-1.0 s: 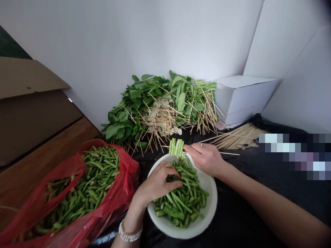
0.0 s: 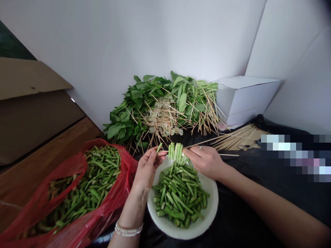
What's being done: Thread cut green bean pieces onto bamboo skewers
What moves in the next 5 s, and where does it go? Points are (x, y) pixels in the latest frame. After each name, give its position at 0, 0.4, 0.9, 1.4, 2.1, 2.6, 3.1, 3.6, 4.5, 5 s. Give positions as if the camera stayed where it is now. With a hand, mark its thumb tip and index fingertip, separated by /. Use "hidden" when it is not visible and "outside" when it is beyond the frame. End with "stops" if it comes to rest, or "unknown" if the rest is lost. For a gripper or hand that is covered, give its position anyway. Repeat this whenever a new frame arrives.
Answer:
bamboo skewer with green bean pieces: (181, 153) (181, 153) (181, 153) (180, 155) (179, 144) (190, 123) (221, 101) (212, 96) (210, 98) (210, 98)
left hand: (158, 150)/(160, 148) (160, 151)/(163, 149) (160, 153)/(159, 150) (164, 157)/(162, 153) (156, 152)/(154, 149) (170, 158)/(163, 143) (171, 158)/(170, 151) stops
right hand: (191, 155)/(183, 151) (192, 155)/(183, 152) (191, 155)/(183, 153) (191, 157)/(183, 155) (196, 141)/(192, 140) (207, 128)/(202, 131) (209, 116)/(210, 116) (210, 108)/(213, 106) (223, 144)/(217, 145) (227, 143)/(222, 144)

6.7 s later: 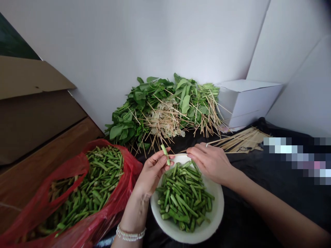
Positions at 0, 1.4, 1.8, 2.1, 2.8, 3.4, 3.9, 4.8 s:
bamboo skewer with green bean pieces: (187, 154) (188, 156) (188, 157) (188, 160) (193, 153) (194, 153) (194, 153) (192, 155)
cut green bean piece: (165, 154) (166, 152) (168, 152) (168, 154) (185, 152) (186, 151) (186, 151) (184, 153)
cut green bean piece: hidden hidden hidden hidden hidden hidden (178, 167) (164, 154)
left hand: (169, 157)/(170, 149) (170, 157)/(171, 150) (168, 157)/(167, 154) (169, 158)/(167, 156) (177, 173)/(182, 167) (177, 177)/(182, 171) (181, 170)/(184, 165) (166, 154)/(167, 150)
right hand: (191, 156)/(188, 155) (194, 159)/(183, 153) (192, 159)/(184, 157) (192, 162)/(183, 160) (195, 156)/(187, 154) stops

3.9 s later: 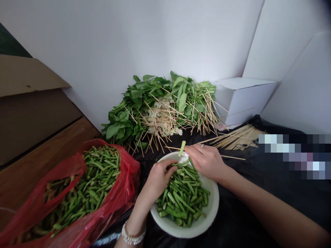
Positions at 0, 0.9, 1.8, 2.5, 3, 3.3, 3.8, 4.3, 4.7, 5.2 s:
bamboo skewer with green bean pieces: (190, 150) (188, 152) (187, 154) (187, 154) (184, 161) (190, 148) (190, 149) (188, 152) (187, 153) (186, 155)
cut green bean piece: (182, 149) (180, 151) (179, 152) (179, 152) (177, 159) (185, 145) (183, 147) (181, 150) (180, 152) (179, 154)
cut green bean piece: (174, 165) (161, 152) (161, 153) (163, 150) (174, 159) (181, 145) (180, 146) (178, 150) (177, 152) (176, 155)
cut green bean piece: hidden hidden hidden hidden hidden hidden (175, 167) (161, 150) stops
left hand: (177, 167)/(181, 163) (162, 152)/(164, 148) (161, 153)/(165, 149) (164, 155)/(161, 151) (175, 165)/(172, 161) (181, 171)/(187, 165) (176, 169)/(181, 165) (162, 154)/(162, 149) (162, 154)/(161, 149) (165, 157)/(163, 152)
right hand: (192, 153)/(185, 151) (191, 154)/(182, 150) (190, 156)/(181, 151) (189, 157)/(182, 153) (184, 164)/(179, 163) (194, 149)/(187, 147) (194, 151)/(185, 148) (192, 153)/(183, 150) (189, 156)/(182, 153) (190, 158)/(182, 156)

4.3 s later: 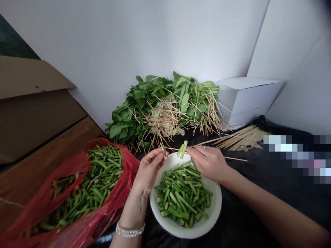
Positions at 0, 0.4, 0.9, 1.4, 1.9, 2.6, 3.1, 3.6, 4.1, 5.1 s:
bamboo skewer with green bean pieces: (190, 152) (190, 154) (188, 155) (189, 154) (190, 152) (190, 148) (188, 153) (189, 154) (188, 156) (187, 157)
cut green bean piece: (163, 149) (164, 150) (165, 150) (175, 152) (177, 148) (179, 145) (176, 150) (176, 151) (175, 153) (175, 155)
cut green bean piece: hidden hidden hidden hidden (179, 181) (172, 154) (163, 151) (164, 151) (166, 150) (167, 153)
left hand: (164, 154)/(164, 149) (164, 154)/(164, 149) (167, 157)/(165, 152) (177, 165)/(175, 157) (182, 187)/(187, 183) (172, 159)/(172, 159) (165, 153)/(166, 151) (165, 153)/(165, 151) (167, 155)/(165, 153) (168, 157)/(167, 156)
right hand: (194, 153)/(186, 150) (191, 156)/(185, 153) (192, 158)/(184, 155) (192, 157)/(185, 156) (193, 154)/(186, 152) (197, 151)/(188, 148) (193, 155)/(185, 153) (192, 156)/(185, 153) (191, 158)/(184, 156) (191, 160)/(183, 159)

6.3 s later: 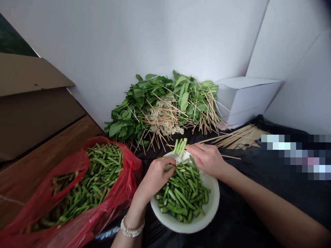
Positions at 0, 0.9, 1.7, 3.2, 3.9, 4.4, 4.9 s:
bamboo skewer with green bean pieces: (187, 149) (185, 152) (184, 156) (187, 149) (188, 146) (185, 150) (184, 153)
cut green bean piece: (183, 147) (181, 151) (180, 154) (183, 149) (185, 144) (182, 150) (180, 152)
cut green bean piece: (175, 146) (173, 150) (171, 154) hidden hidden hidden hidden
cut green bean piece: (176, 165) (163, 148) (167, 152) (174, 147) (176, 142) (172, 148) (171, 151)
cut green bean piece: hidden hidden hidden hidden (176, 166) (160, 148) (161, 149)
left hand: (178, 168)/(180, 168) (163, 153)/(163, 148) (169, 158)/(166, 154) (179, 176)/(180, 176) (178, 167)/(179, 168) (162, 151)/(164, 150) (161, 152)/(162, 148)
right hand: (193, 151)/(185, 150) (190, 155)/(182, 153) (188, 159)/(182, 157) (192, 152)/(185, 151) (194, 149)/(186, 147) (191, 154)/(183, 153) (189, 156)/(182, 154)

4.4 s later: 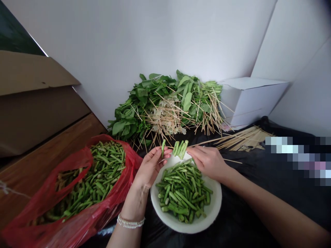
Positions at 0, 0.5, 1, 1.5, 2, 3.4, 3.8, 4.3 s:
cut green bean piece: (163, 147) (164, 148) (167, 148) (169, 149) (174, 142) (170, 147) stops
cut green bean piece: hidden hidden hidden hidden (177, 167) (164, 150) (165, 150) (167, 150)
left hand: (164, 150)/(167, 149) (164, 151)/(165, 147) (167, 152)/(165, 148) (170, 154)/(168, 153) (177, 166)/(177, 169) (165, 153)/(164, 146) (167, 153)/(165, 147) (168, 154)/(165, 151)

